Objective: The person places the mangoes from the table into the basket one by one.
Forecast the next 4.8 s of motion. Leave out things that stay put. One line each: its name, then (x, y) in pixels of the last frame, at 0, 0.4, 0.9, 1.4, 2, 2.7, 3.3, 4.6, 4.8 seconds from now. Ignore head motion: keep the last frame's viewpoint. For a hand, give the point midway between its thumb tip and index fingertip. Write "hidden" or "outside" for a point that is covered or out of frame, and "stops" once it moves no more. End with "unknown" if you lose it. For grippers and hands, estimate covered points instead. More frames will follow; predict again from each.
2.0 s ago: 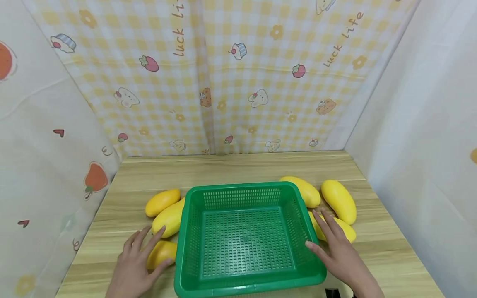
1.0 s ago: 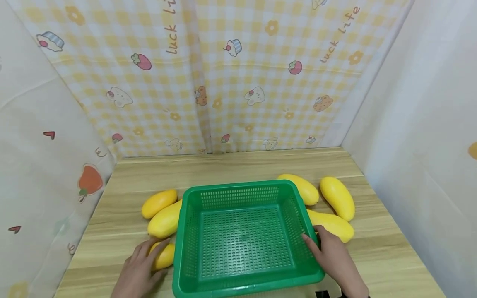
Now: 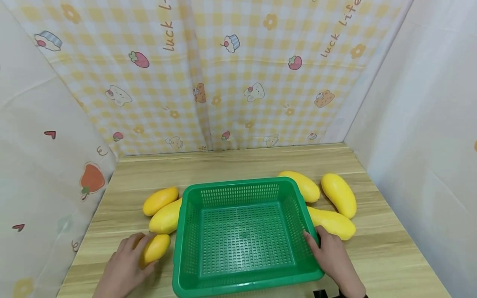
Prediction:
small orange-yellow mango: (155, 249) (153, 237) (163, 224) (180, 208) (197, 199) (217, 197) (224, 202) (221, 211) (221, 211)
left hand: (152, 251) (151, 239) (161, 225) (177, 209) (197, 201) (217, 200) (227, 204) (226, 211) (225, 211)

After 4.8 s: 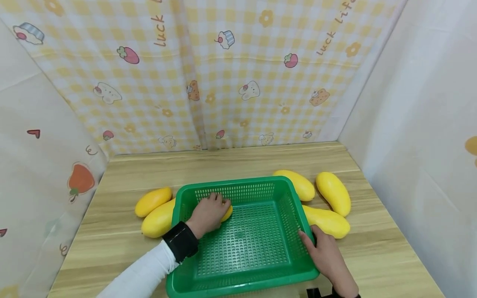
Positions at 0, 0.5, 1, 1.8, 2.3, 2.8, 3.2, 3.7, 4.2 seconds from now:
left hand: (220, 211) (218, 209) (216, 207) (217, 206) (218, 210) (217, 215) (212, 214) (191, 200) (152, 191)

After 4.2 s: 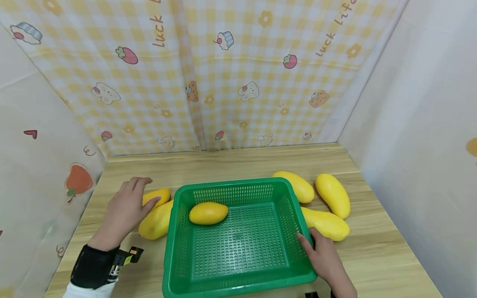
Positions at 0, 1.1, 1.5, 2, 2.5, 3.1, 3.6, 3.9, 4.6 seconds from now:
large yellow mango: (159, 221) (159, 221) (159, 221) (159, 221) (159, 221) (159, 226) (158, 233) (156, 238) (152, 254)
left hand: (150, 192) (138, 191) (140, 193) (150, 194) (160, 205) (164, 216) (164, 222) (164, 229) (159, 246)

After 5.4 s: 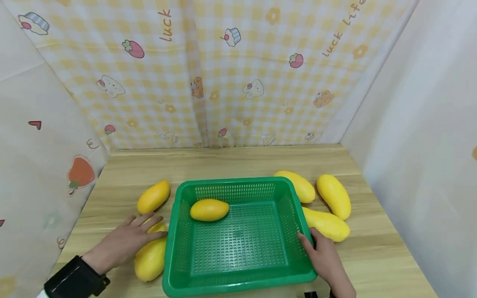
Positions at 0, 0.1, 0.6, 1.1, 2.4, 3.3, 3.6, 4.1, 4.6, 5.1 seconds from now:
large yellow mango: (151, 252) (152, 252) (154, 253) (143, 237) (187, 198) (232, 202) (241, 207) (252, 208) (258, 206) (259, 205)
left hand: (147, 240) (149, 243) (157, 242) (137, 235) (180, 198) (226, 205) (236, 210) (247, 211) (256, 210) (259, 208)

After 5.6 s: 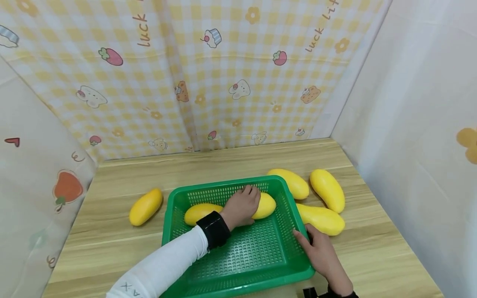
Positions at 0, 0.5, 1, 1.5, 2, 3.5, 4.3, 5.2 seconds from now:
small orange-yellow mango: (146, 207) (146, 207) (146, 207) (146, 207) (146, 207) (145, 206) (148, 204) (147, 192)
left hand: (254, 207) (253, 210) (252, 212) (256, 204) (232, 194) (142, 198) (144, 205) (140, 195)

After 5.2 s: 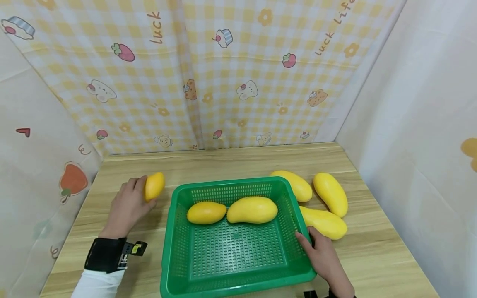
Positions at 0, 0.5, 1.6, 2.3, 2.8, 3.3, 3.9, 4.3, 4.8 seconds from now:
small orange-yellow mango: (153, 188) (168, 182) (209, 202) (216, 221) (217, 227) (215, 237) (212, 244) (212, 241) (211, 236)
left hand: (146, 190) (161, 184) (203, 203) (212, 223) (213, 228) (216, 231) (216, 234) (214, 240) (211, 233)

